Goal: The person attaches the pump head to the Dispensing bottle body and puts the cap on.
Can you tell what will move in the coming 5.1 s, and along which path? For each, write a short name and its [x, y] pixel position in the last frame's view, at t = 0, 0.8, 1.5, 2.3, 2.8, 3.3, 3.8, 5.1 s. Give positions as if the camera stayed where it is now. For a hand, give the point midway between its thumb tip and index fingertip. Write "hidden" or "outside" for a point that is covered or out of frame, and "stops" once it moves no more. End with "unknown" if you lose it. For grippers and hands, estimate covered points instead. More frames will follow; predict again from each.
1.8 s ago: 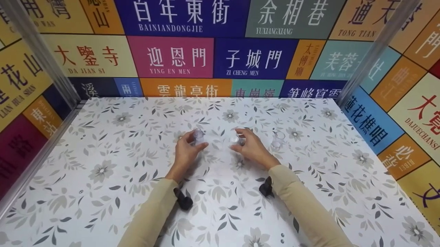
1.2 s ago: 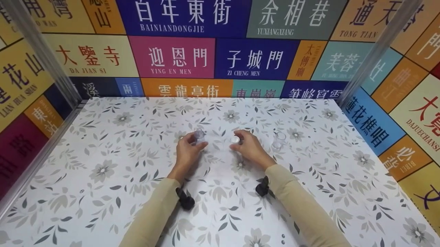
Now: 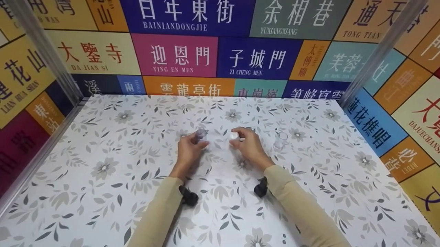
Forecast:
white pump head: [234, 137] [232, 134] [229, 129] [224, 127] [220, 126] [216, 127] [212, 125] [205, 122]
right hand: [236, 134] [235, 131] [230, 127] [226, 123] [222, 123] [218, 124] [216, 123] [209, 119]

